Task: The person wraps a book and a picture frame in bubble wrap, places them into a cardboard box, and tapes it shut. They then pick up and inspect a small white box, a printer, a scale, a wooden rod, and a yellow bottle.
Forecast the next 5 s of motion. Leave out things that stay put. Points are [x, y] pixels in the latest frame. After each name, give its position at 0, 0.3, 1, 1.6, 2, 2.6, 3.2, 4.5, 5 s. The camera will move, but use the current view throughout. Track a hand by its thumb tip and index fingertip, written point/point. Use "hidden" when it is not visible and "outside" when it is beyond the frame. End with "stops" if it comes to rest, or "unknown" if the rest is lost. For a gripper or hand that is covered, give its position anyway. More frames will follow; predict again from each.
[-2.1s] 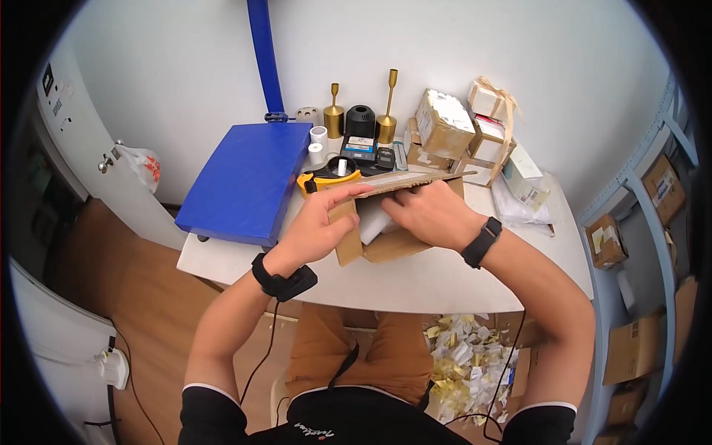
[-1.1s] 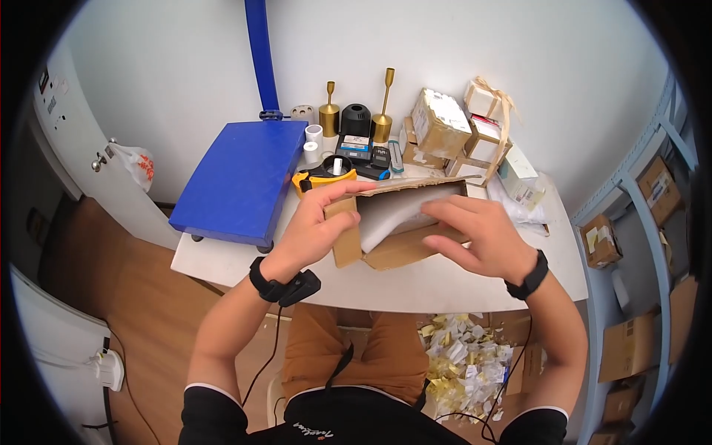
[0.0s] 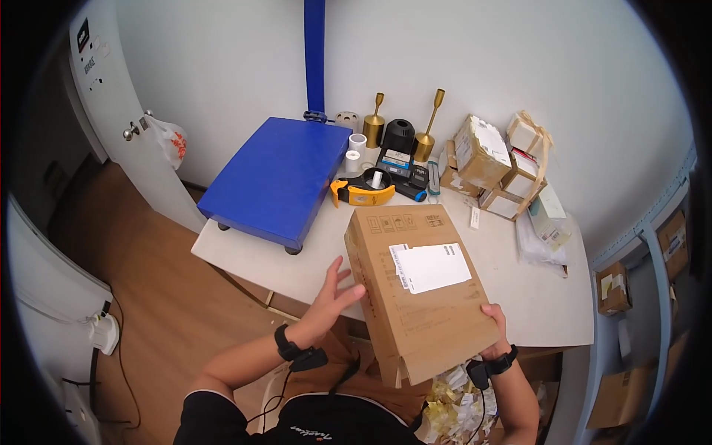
brown cardboard box with white label: [421, 289] [380, 246] [294, 155] [265, 160] stops
left hand: [361, 286]/[341, 260] [335, 261]/[313, 236] [206, 165]/[226, 167] [273, 186]/[269, 199] [251, 180]/[237, 144] [253, 183]/[244, 163] [193, 183]/[194, 187] [246, 166]/[237, 150] [242, 154]/[218, 156]
right hand: [483, 305]/[458, 298] [451, 267]/[424, 262] [441, 173]/[411, 179] [404, 246]/[385, 247] [395, 271]/[386, 268] [418, 262]/[399, 260] [417, 290]/[427, 306] [431, 306]/[428, 307] [424, 293]/[418, 293]

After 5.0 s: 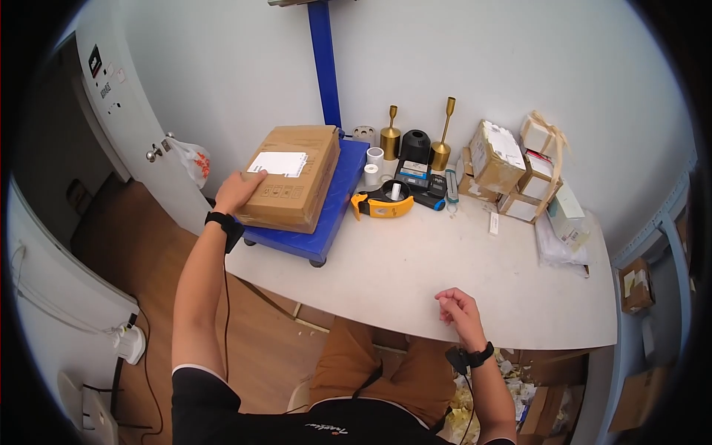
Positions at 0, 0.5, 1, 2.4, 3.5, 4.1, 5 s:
brown cardboard box with white label: [289, 177] [310, 195] [382, 216] [450, 263] [426, 271] [423, 271] [409, 257]
white foam sheet: hidden hidden hidden hidden [477, 294] [525, 286] [518, 281]
left hand: [264, 173]/[241, 176] [277, 192]/[258, 195] [344, 261]/[320, 233] [404, 302]/[401, 261] [403, 289]/[398, 253] [408, 289]/[400, 255] [455, 303]/[452, 272]
right hand: [442, 300]/[437, 300] [355, 254]/[371, 231] [405, 256]/[422, 221] [500, 311]/[502, 305] [473, 315]/[466, 298] [547, 314]/[549, 304] [486, 304]/[487, 298]

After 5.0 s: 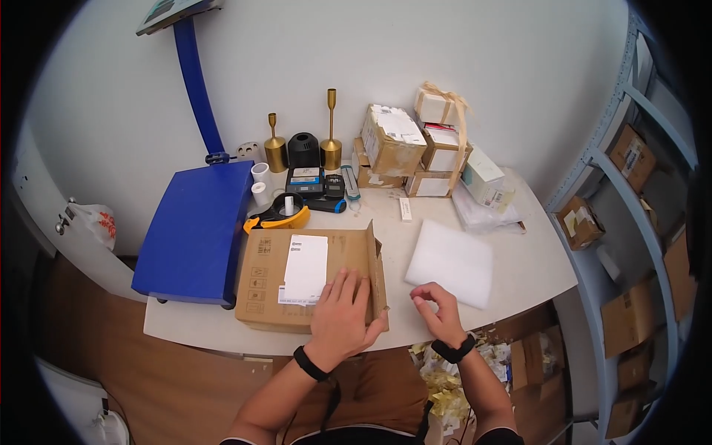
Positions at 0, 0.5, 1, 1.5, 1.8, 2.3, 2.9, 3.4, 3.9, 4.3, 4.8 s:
brown cardboard box with white label: [311, 278] [303, 278] [296, 277] [295, 278] [296, 279] [304, 284] [314, 291] stops
bubble wrap sheet: hidden hidden hidden hidden hidden [445, 260] [363, 191] [311, 234] [338, 262] [334, 256] [314, 255]
wooden picture frame: hidden hidden hidden hidden hidden [439, 261] [375, 205] [323, 238] [343, 261] [338, 266] [328, 273]
left hand: [380, 313]/[365, 280] [319, 290]/[302, 260] stops
right hand: [417, 301]/[417, 293] [355, 278]/[345, 273] unknown

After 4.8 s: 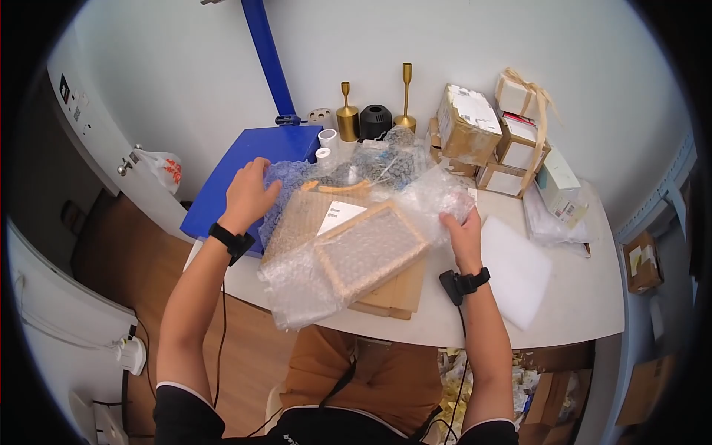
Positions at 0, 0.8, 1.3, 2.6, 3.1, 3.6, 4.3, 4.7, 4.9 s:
bubble wrap sheet: [362, 228] [361, 230] [361, 203] [337, 230] [349, 228] [333, 215] [341, 223] [343, 223] [339, 235]
wooden picture frame: [372, 249] [372, 251] [358, 195] [338, 255] [357, 251] [347, 232] [342, 253] stops
left hand: [275, 179]/[268, 173] [367, 266]/[346, 223] [342, 214]/[333, 191] [349, 292]/[349, 242] [342, 276]/[327, 224] [322, 248]/[320, 226] [336, 261]/[322, 223] [312, 260]/[317, 244] [331, 318]/[337, 313]
right hand: [443, 214]/[452, 195] [444, 211]/[457, 188] [451, 210]/[458, 189] [458, 204]/[457, 188] [482, 198]/[455, 189] [480, 198]/[453, 192] [449, 209]/[437, 200] [447, 209]/[438, 200] [450, 208]/[442, 197]

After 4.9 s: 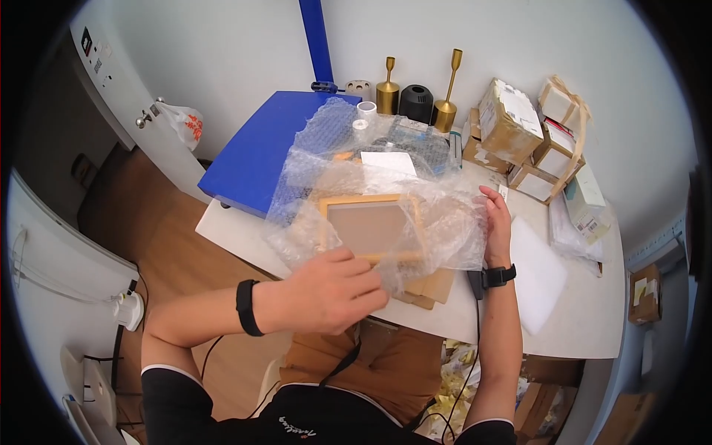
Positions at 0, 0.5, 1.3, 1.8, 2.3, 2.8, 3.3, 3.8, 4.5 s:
bubble wrap sheet: [376, 211] [372, 231] [378, 236] stops
wooden picture frame: [372, 228] [372, 228] [376, 229] [393, 199] [409, 176] [439, 204] [433, 197] [415, 212] [406, 233]
left hand: [362, 299]/[370, 295] [343, 358]/[347, 348] [356, 270]/[364, 190] [373, 244]/[379, 164] [385, 142]/[424, 169] [415, 159]/[439, 201] [409, 200]/[408, 190] [366, 212]/[386, 197] [352, 259]/[376, 220]
right hand: [487, 202]/[479, 189] [491, 200]/[485, 188] [491, 200]/[486, 187] [498, 201]/[497, 184] [465, 214]/[472, 186] [473, 207]/[472, 197] [466, 212]/[468, 196] [461, 226]/[462, 204] [434, 269]/[442, 210]

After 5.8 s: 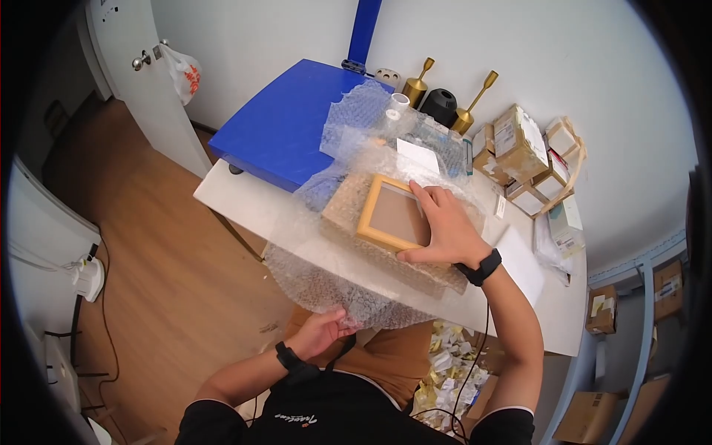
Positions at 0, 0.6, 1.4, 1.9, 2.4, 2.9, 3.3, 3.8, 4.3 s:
bubble wrap sheet: [373, 222] [378, 238] [391, 238] [390, 241] [404, 242] [414, 230] [405, 232] [405, 234] [408, 227]
wooden picture frame: [403, 216] [409, 220] [409, 220] [416, 223] [412, 227] stops
left hand: [339, 308]/[350, 308] [337, 348]/[342, 348] [157, 241]/[166, 191] [396, 246]/[424, 181] [393, 255]/[433, 200] [344, 259]/[355, 217] [323, 289]/[323, 275] [300, 294]/[303, 299] [261, 197]/[285, 196]
right hand: [407, 257]/[418, 183] [400, 349]/[404, 274] [486, 317]/[488, 314] [480, 329]/[483, 325] [492, 318]/[491, 312] [497, 319]/[496, 313] [496, 325]/[495, 322] [492, 335]/[501, 313] [517, 280]/[514, 290]

